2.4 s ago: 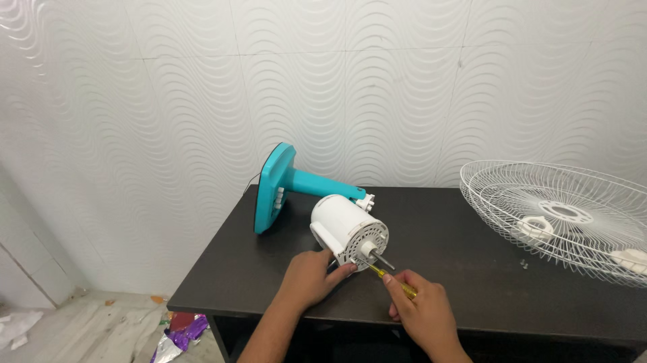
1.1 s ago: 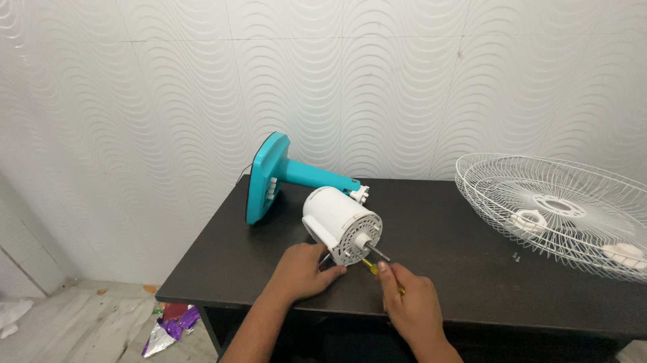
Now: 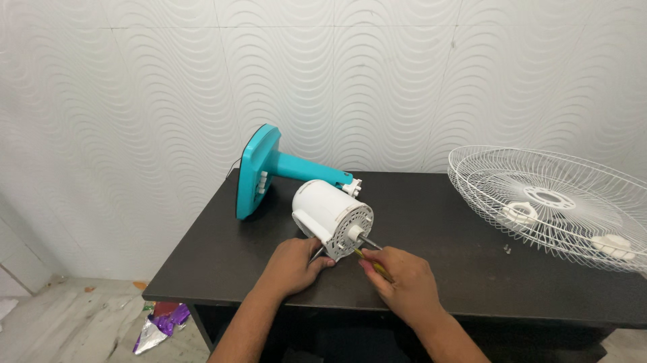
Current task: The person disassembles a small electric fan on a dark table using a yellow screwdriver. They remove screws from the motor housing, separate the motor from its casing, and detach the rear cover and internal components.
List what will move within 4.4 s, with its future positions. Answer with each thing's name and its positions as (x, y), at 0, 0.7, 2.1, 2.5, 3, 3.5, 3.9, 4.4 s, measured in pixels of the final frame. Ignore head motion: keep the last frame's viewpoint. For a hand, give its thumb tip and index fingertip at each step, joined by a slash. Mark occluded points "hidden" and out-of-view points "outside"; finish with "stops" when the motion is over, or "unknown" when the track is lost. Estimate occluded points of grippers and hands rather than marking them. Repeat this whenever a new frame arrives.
yellow screwdriver: (372, 262) (378, 261) stops
right hand: (360, 266)/(365, 254) (366, 259)/(374, 242) (371, 262)/(374, 256) (368, 262)/(371, 255) (372, 265)/(374, 258) (371, 264)/(371, 255) (370, 271)/(366, 261) (371, 265)/(370, 257)

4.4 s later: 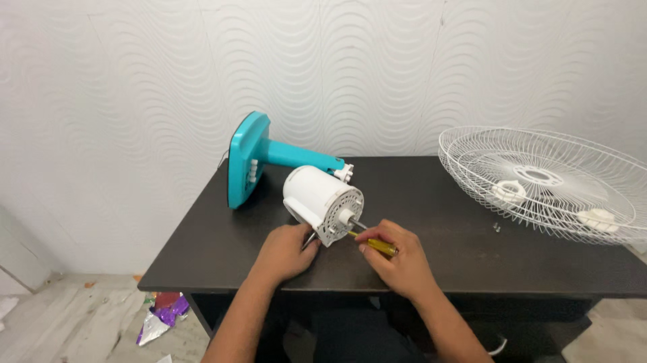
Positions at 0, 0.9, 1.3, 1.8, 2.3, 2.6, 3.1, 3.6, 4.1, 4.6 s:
left hand: (319, 242)/(317, 235) (335, 236)/(336, 221) (331, 232)/(328, 224) (330, 232)/(325, 226) (328, 235)/(327, 222) (324, 232)/(321, 225) (323, 227)/(316, 224) (319, 232)/(318, 220) stops
right hand: (361, 245)/(360, 237) (360, 245)/(363, 237) (355, 248)/(363, 238) (373, 244)/(374, 242) (373, 239)/(372, 240) (373, 246)/(373, 246) (372, 243)/(372, 245) (368, 242)/(367, 244) stops

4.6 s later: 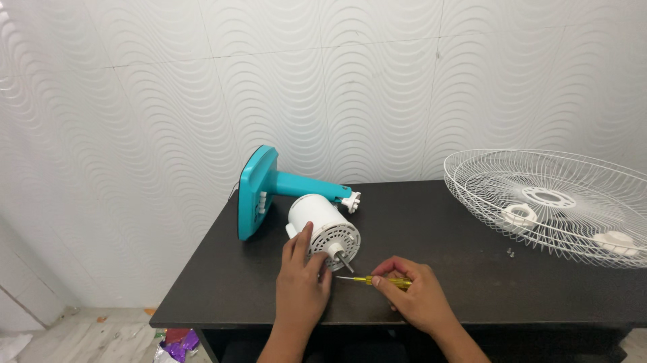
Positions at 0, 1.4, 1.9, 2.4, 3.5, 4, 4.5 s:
yellow screwdriver: (375, 280) (379, 284) (378, 284) (379, 288) (396, 263) (381, 257) (372, 269)
right hand: (374, 278)/(375, 280) (377, 282)/(377, 283) (378, 284)/(378, 283) (376, 282)/(377, 282) (395, 261)/(394, 260) (379, 275)/(377, 260) (379, 269)/(379, 261)

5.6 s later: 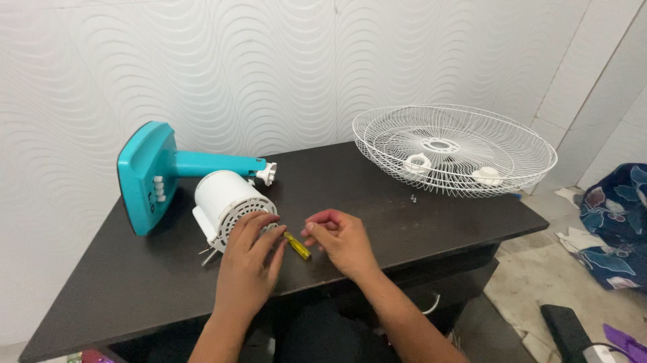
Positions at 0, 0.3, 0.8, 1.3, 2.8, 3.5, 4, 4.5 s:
white fan motor: (233, 207) (233, 201) (233, 199) (233, 202) (230, 203) (219, 202) (226, 205) (225, 203)
yellow screwdriver: (295, 244) (295, 244) (295, 244) (295, 244) (295, 244) (301, 222) (294, 227) (297, 221)
small metal screw: (305, 232) (345, 222) (408, 207) (409, 209) (412, 198) hidden hidden hidden
left hand: (281, 246)/(280, 229) (264, 245)/(267, 229) (266, 248)/(271, 228) (269, 256)/(270, 232) (261, 255)/(253, 211) (264, 214)/(248, 181) (223, 201)/(197, 178) (235, 205)/(190, 180)
right hand: (308, 227)/(306, 225) (393, 214)/(397, 209) (405, 219)/(418, 196) (384, 243)/(399, 218) (329, 252)/(327, 240) (298, 226)/(310, 228) (292, 230)/(301, 227) (293, 228)/(293, 217)

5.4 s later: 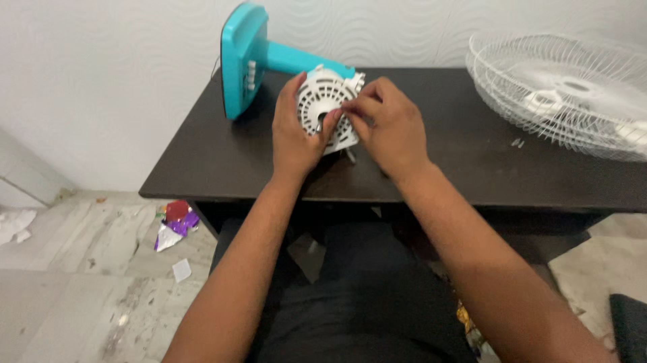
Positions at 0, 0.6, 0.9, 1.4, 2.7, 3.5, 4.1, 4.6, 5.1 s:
white fan motor: (325, 107) (327, 101) (329, 105) (334, 97) (330, 112) stops
left hand: (338, 112)/(300, 75) (343, 109)/(303, 71) (343, 110)/(302, 72) (334, 119)/(290, 90) (335, 155)/(287, 107) stops
right hand: (347, 118)/(351, 108) (345, 108)/(357, 99) (412, 129)/(421, 126) (493, 143)/(499, 141) (462, 143)/(503, 137) (473, 146)/(516, 139) (527, 145)/(537, 132) (527, 147)/(532, 136) (525, 147)/(542, 130)

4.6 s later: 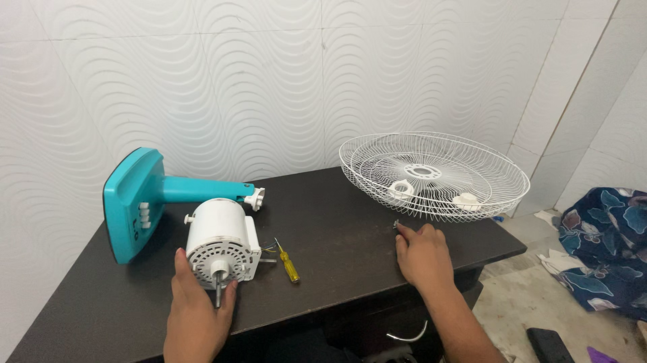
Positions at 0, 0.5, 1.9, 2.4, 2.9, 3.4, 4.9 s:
white fan motor: (221, 243) (222, 244) (210, 243) (212, 244) (247, 243) (246, 241) (219, 252)
yellow screwdriver: (287, 262) (287, 262) (293, 224) (282, 230) (299, 236) (304, 251) (273, 247)
left hand: (230, 286)/(173, 253) (231, 285)/(173, 252) (237, 281)/(166, 254) (202, 256)/(170, 229) (256, 251)/(236, 211) (256, 248)/(225, 214) (235, 280)/(212, 228)
right hand: (398, 237)/(400, 226) (397, 238)/(405, 221) (297, 233)/(305, 234) (291, 243)/(282, 221) (300, 244)/(301, 228) (309, 255)/(305, 245) (266, 249)/(271, 253)

